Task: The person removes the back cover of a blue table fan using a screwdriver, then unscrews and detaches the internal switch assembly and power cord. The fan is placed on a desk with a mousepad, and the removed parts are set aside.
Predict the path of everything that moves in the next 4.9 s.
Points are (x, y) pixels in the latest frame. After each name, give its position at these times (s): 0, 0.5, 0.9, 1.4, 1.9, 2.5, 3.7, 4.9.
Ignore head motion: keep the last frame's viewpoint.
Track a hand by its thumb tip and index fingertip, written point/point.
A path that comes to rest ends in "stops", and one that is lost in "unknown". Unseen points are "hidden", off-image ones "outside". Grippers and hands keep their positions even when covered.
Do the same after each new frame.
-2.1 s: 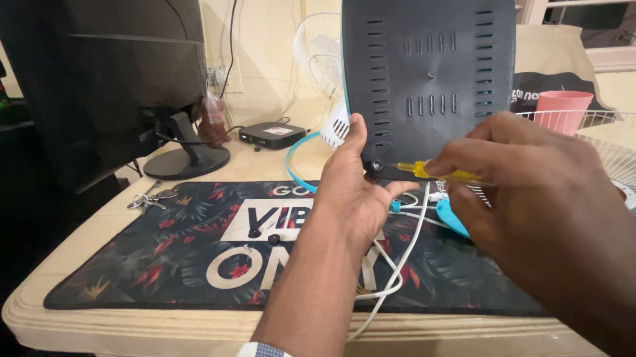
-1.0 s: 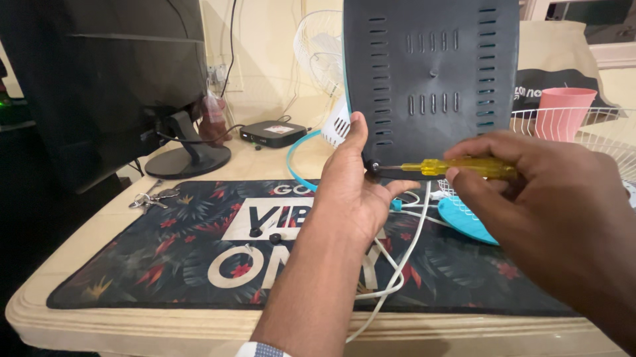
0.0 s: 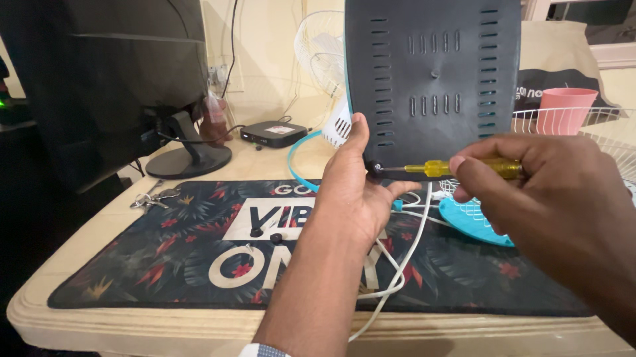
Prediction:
yellow screwdriver: (444, 169) (445, 167) (439, 158) (422, 168) (503, 210) (442, 247) hidden hidden
black vented fan base cover: (434, 75) (435, 76) (436, 76) (434, 75) (423, 68) (428, 79) (441, 89) (451, 91)
blue table fan with white cord: (350, 104) (350, 104) (350, 104) (349, 104) (335, 105) (341, 110) (352, 113) (361, 115)
small black rubber foot: (375, 169) (375, 169) (377, 168) (373, 168) (363, 162) (368, 170) (378, 182) (386, 179)
small silver screw: (378, 168) (378, 168) (380, 166) (376, 167) (364, 161) (369, 170) hidden hidden
left hand: (355, 115)/(377, 120) (356, 115)/(381, 120) (357, 117)/(379, 121) (355, 118)/(377, 120) (341, 114)/(366, 119) (346, 123)/(370, 125) (356, 132)/(371, 137) (369, 136)/(374, 138)
right hand: (464, 163)/(465, 179) (459, 160)/(462, 174) (452, 165)/(448, 144) (447, 187)/(433, 170) (519, 226)/(530, 221) (459, 258)/(465, 249) (369, 194)/(384, 171) (388, 185)/(395, 171)

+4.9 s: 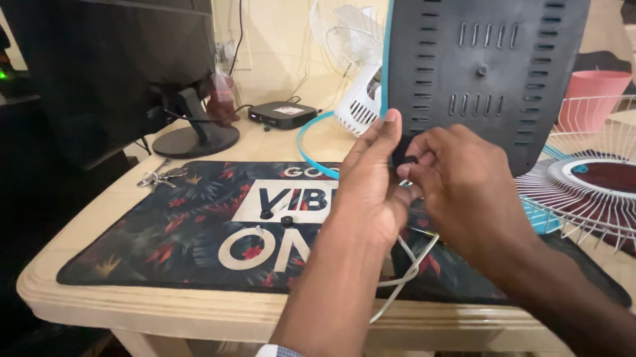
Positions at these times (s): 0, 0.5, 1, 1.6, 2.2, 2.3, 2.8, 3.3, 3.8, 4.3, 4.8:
black vented fan base cover: (481, 70) (469, 72) (461, 92) (444, 112) (456, 126) stops
blue table fan with white cord: (384, 94) (373, 94) (367, 101) (346, 114) (359, 119) stops
small black rubber foot: (408, 162) (420, 177) (435, 179) (425, 176) (420, 177) (419, 179) (430, 164) (424, 166) (408, 172) (353, 189) (286, 219)
small silver screw: hidden hidden hidden hidden hidden hidden hidden hidden hidden (287, 204) (236, 225)
left hand: (392, 116)/(395, 119) (380, 113)/(382, 116) (374, 133)/(379, 126) (380, 176)/(367, 156) (384, 187)/(366, 164) (382, 183)/(364, 164) (419, 170)/(401, 175) (430, 164)/(422, 173) (406, 181)/(403, 177) (286, 213)/(284, 204) (229, 224)/(234, 214)
right hand: (411, 168)/(418, 154) (418, 190)/(428, 177) (427, 193)/(437, 183) (421, 195)/(424, 179) (415, 187)/(413, 181) (415, 191)/(414, 183) (427, 172)/(428, 166) (436, 180)/(433, 168) (431, 181)/(414, 183) (353, 194)/(349, 188) (283, 232)/(283, 223)

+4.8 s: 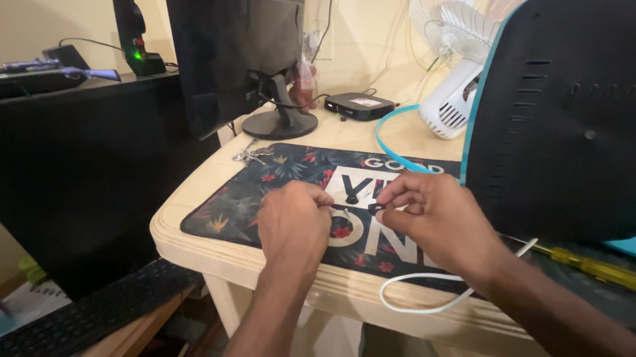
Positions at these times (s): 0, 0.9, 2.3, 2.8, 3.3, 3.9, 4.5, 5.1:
black vented fan base cover: (588, 129) (588, 129) (594, 123) (593, 125) (603, 126) (538, 129) (376, 175) (317, 174)
small black rubber foot: (375, 208) (376, 223) (376, 223) (376, 223) (376, 223) (376, 223) (376, 223) hidden
small silver screw: (332, 206) hidden (360, 210) (360, 210) (360, 210) hidden hidden hidden
left hand: (324, 205)/(328, 197) (345, 181)/(343, 169) (526, 127)/(487, 111) (537, 109)/(481, 117) (546, 109)/(488, 120) (415, 145)/(411, 140) (248, 164)/(318, 188) (269, 177)/(268, 175)
right hand: (378, 220)/(378, 211) (448, 232)/(454, 230) outside outside outside outside (446, 200)/(478, 176) (402, 209)/(397, 180)

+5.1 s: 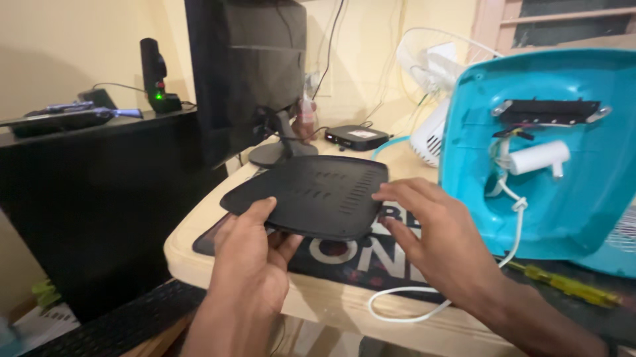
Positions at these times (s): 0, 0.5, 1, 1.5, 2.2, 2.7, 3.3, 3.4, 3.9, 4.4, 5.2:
yellow screwdriver: (558, 283) (558, 283) (558, 283) (609, 282) outside outside outside (628, 158) (626, 164) (619, 165) (625, 163)
black vented fan base cover: (310, 193) (311, 204) (332, 206) stops
left hand: (267, 196)/(267, 196) (294, 216)/(248, 214) (304, 209)/(278, 196) (387, 179)/(373, 160) (494, 144)/(437, 106) (502, 101)/(483, 115) (472, 82)/(483, 114) (481, 89)/(479, 112) (473, 104)/(472, 118) (481, 98)/(476, 109) (484, 98)/(477, 105)
right hand: (383, 222)/(377, 197) (453, 234)/(443, 222) (514, 248)/(516, 242) (598, 284)/(605, 277) outside outside (593, 186)/(574, 177) (588, 184)/(573, 181) (577, 187)/(561, 187) (586, 182)/(569, 177) (594, 171)/(576, 170)

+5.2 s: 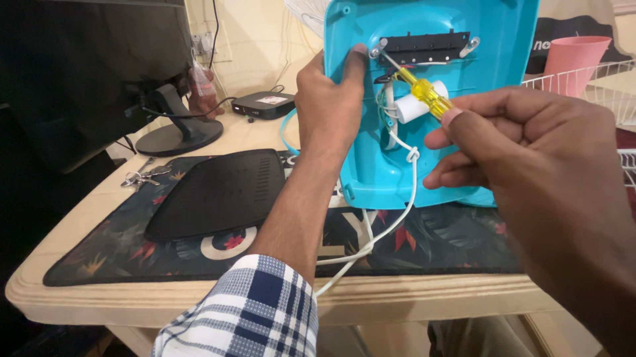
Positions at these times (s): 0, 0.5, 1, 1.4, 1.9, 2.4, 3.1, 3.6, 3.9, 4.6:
yellow screwdriver: (423, 91) (421, 91) (430, 63) (430, 59) (426, 66) (422, 61) (419, 76) (427, 78) (427, 74) (464, 98)
right hand: (456, 114)/(445, 116) (455, 112)/(445, 115) (442, 68)/(443, 58) (440, 67)/(450, 64) (441, 91)/(430, 62) (433, 62)/(437, 68) (430, 96)/(415, 68) (431, 97)/(440, 77) (424, 89)/(425, 59) (488, 144)/(473, 109)

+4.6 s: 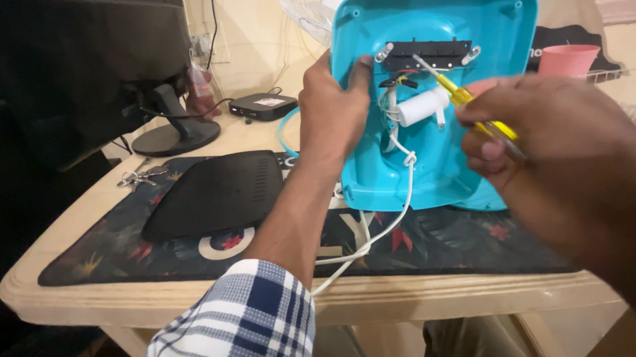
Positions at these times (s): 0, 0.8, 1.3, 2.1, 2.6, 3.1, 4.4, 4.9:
yellow screwdriver: (465, 99) (449, 80) (445, 77) (441, 60) (444, 66) (434, 77) (437, 68) (440, 86)
left hand: (365, 57)/(360, 55) (383, 76)/(367, 56) stops
right hand: (489, 145)/(474, 111) (476, 95)/(456, 103) (477, 88)/(453, 84) (466, 59)/(463, 53) (466, 81)/(446, 50) (437, 93)/(450, 83) (448, 68)/(450, 69) (435, 102)/(435, 77)

